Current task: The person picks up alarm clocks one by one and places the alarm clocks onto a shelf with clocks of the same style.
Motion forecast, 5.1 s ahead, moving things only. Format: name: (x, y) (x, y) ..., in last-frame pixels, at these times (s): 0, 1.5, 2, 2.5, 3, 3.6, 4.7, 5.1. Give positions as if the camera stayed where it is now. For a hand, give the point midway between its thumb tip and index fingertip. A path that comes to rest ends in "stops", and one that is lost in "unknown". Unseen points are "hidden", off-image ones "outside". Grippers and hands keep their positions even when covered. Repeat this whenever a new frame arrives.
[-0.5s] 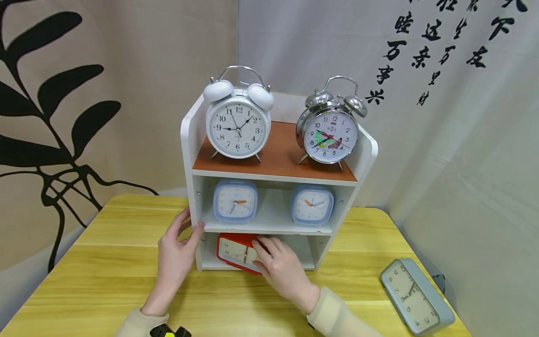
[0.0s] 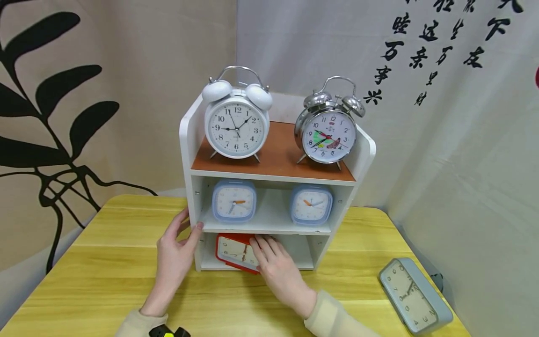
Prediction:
red rectangular alarm clock: (241, 252) (231, 248) stops
right hand: (250, 250) (241, 241) (241, 241) (241, 241) (236, 245) (233, 265) (259, 279) (279, 278)

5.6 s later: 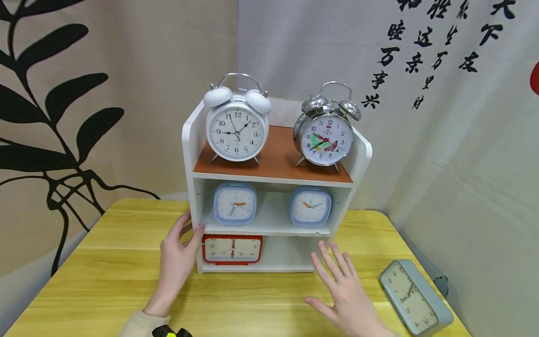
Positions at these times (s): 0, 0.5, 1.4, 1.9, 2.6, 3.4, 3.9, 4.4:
gray-blue rectangular alarm clock: (415, 298) (415, 298) (415, 298) (415, 298) (412, 298) (408, 294) (384, 287) (362, 284)
right hand: (304, 274) (335, 265) (382, 264) (397, 267) (409, 275) (399, 284) (375, 277) (356, 277)

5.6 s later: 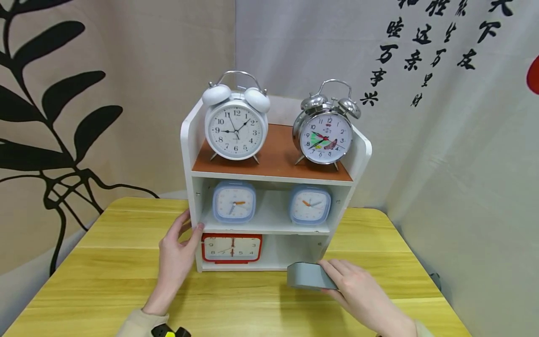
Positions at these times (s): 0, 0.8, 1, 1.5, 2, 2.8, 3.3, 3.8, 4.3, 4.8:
gray-blue rectangular alarm clock: (320, 277) (298, 273) (294, 271) (288, 268) (284, 267) (282, 264) (280, 261) (281, 260) (284, 259) (286, 258)
right hand: (313, 276) (291, 272) (287, 270) (281, 267) (278, 266) (274, 264) (271, 259) (277, 255) (277, 252) (279, 250)

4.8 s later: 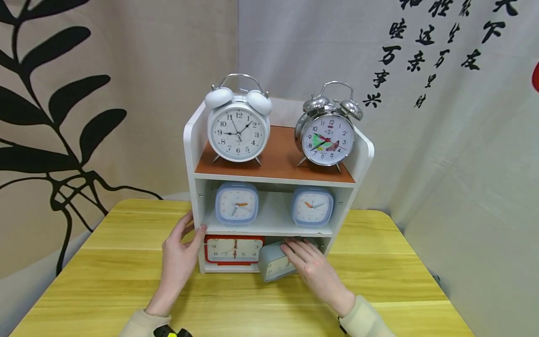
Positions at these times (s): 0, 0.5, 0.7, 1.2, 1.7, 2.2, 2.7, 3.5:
right hand: (281, 251) (284, 250) (285, 249) (288, 247) (288, 248) (287, 245) (287, 243) (288, 240)

